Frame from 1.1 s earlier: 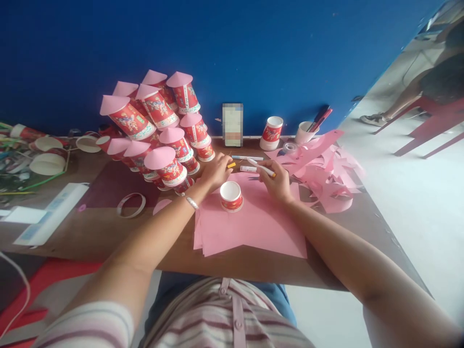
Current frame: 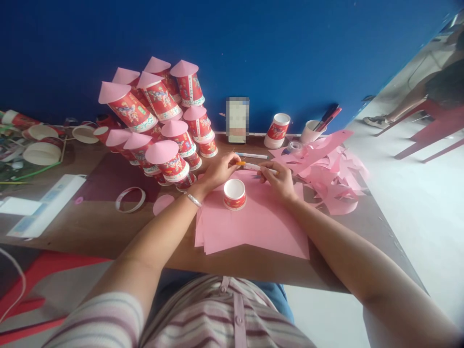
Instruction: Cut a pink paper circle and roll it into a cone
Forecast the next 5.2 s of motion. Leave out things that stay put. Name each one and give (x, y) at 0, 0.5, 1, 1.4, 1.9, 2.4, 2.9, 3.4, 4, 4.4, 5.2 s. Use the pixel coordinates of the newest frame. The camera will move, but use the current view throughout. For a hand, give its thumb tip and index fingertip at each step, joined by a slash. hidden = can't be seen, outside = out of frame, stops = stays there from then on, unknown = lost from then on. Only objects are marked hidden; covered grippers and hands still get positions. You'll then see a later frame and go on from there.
short red paper cup: (234, 194) (234, 194) (234, 194) (234, 194) (234, 194) (234, 194) (234, 194) (234, 194) (235, 195) (239, 189) (234, 181)
white marker with green end: (254, 156) (254, 156) (254, 156) (254, 156) (263, 146) (271, 163) (278, 159) (275, 160) (273, 162) (270, 167) (272, 198)
blue-green marker cap: (241, 154) (241, 154) (243, 152) (244, 150) (245, 148) (252, 163) (244, 161) (244, 166) (243, 170) hidden hidden
left hand: (239, 164)/(239, 164) (239, 170)/(241, 170) (237, 164)/(241, 164) (237, 153)/(243, 155) (246, 151)/(248, 149) (249, 167)/(248, 163) (249, 163)/(245, 164) (242, 167)/(244, 166) (228, 205)/(236, 176) (244, 189)/(245, 178) (234, 173)/(236, 173)
right hand: (260, 166)/(259, 168) (257, 170)/(257, 173) (261, 170)/(257, 167) (261, 170)/(256, 169) (256, 167)/(257, 162) (272, 155)/(263, 160) (280, 151)/(273, 159) (272, 157)/(269, 159) (270, 162)/(264, 160) (264, 166)/(263, 165) (250, 193)/(249, 194)

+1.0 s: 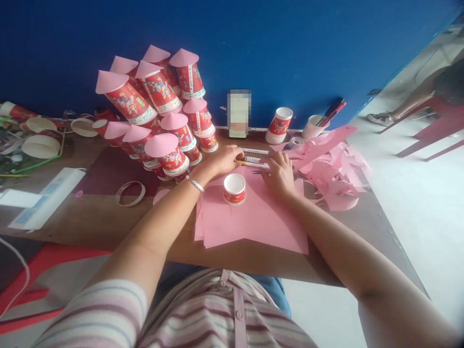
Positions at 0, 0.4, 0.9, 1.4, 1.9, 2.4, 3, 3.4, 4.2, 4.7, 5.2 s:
short red paper cup: (234, 189) (234, 189) (234, 189) (234, 189) (234, 189) (234, 189) (235, 191) (239, 185) (234, 177) stops
white marker with green end: (256, 151) (256, 151) (264, 142) (272, 159) (279, 154) (276, 156) (274, 158) (271, 163) (273, 193) (268, 208) (266, 207)
blue-green marker cap: (242, 147) (244, 146) (246, 143) (253, 159) (245, 157) (244, 162) (243, 166) hidden hidden hidden hidden
left hand: (238, 160)/(242, 160) (238, 148)/(244, 150) (246, 147)/(249, 145) (249, 163)/(249, 159) (249, 158)/(245, 159) (243, 163)/(245, 161) (228, 200)/(236, 171) (244, 184)/(245, 173) (235, 169)/(237, 168) stops
right hand: (262, 166)/(258, 163) (261, 166)/(257, 165) (256, 163)/(257, 158) (273, 150)/(263, 156) (282, 146)/(274, 155) (273, 152)/(270, 155) (271, 157)/(265, 156) (265, 161)/(264, 161) (250, 188)/(249, 189) (248, 196)/(243, 195) (247, 195)/(240, 195)

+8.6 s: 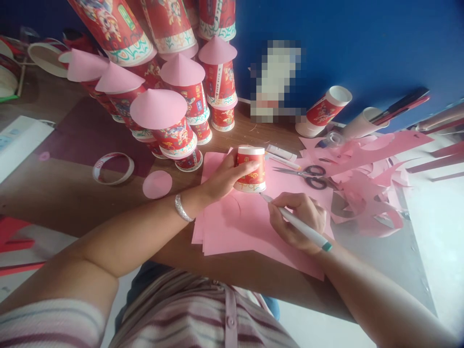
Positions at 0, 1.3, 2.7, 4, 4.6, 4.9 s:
white marker with green end: (297, 223) (293, 229) (298, 224) (292, 216) (295, 220) (292, 220)
right hand: (274, 203)/(274, 209) (267, 208)/(263, 214) (272, 199)/(262, 196) (265, 200)/(265, 204) (267, 202)/(270, 208) (264, 202)/(266, 207)

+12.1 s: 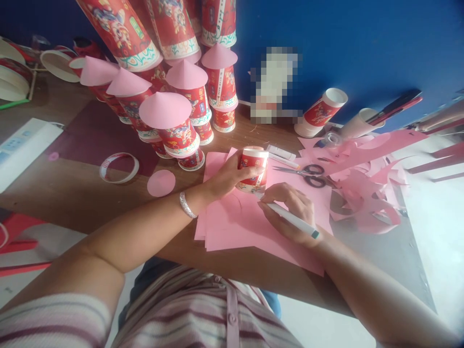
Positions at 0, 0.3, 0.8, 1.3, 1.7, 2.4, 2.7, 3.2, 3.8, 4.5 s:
left hand: (264, 170)/(265, 154) (263, 163)/(262, 155) (265, 165)/(261, 162) (262, 163)/(262, 161) (262, 163)/(260, 162) (263, 164)/(261, 162) (265, 166)/(262, 159) (264, 167)/(263, 160) (260, 159)/(261, 157) (263, 162)/(261, 160)

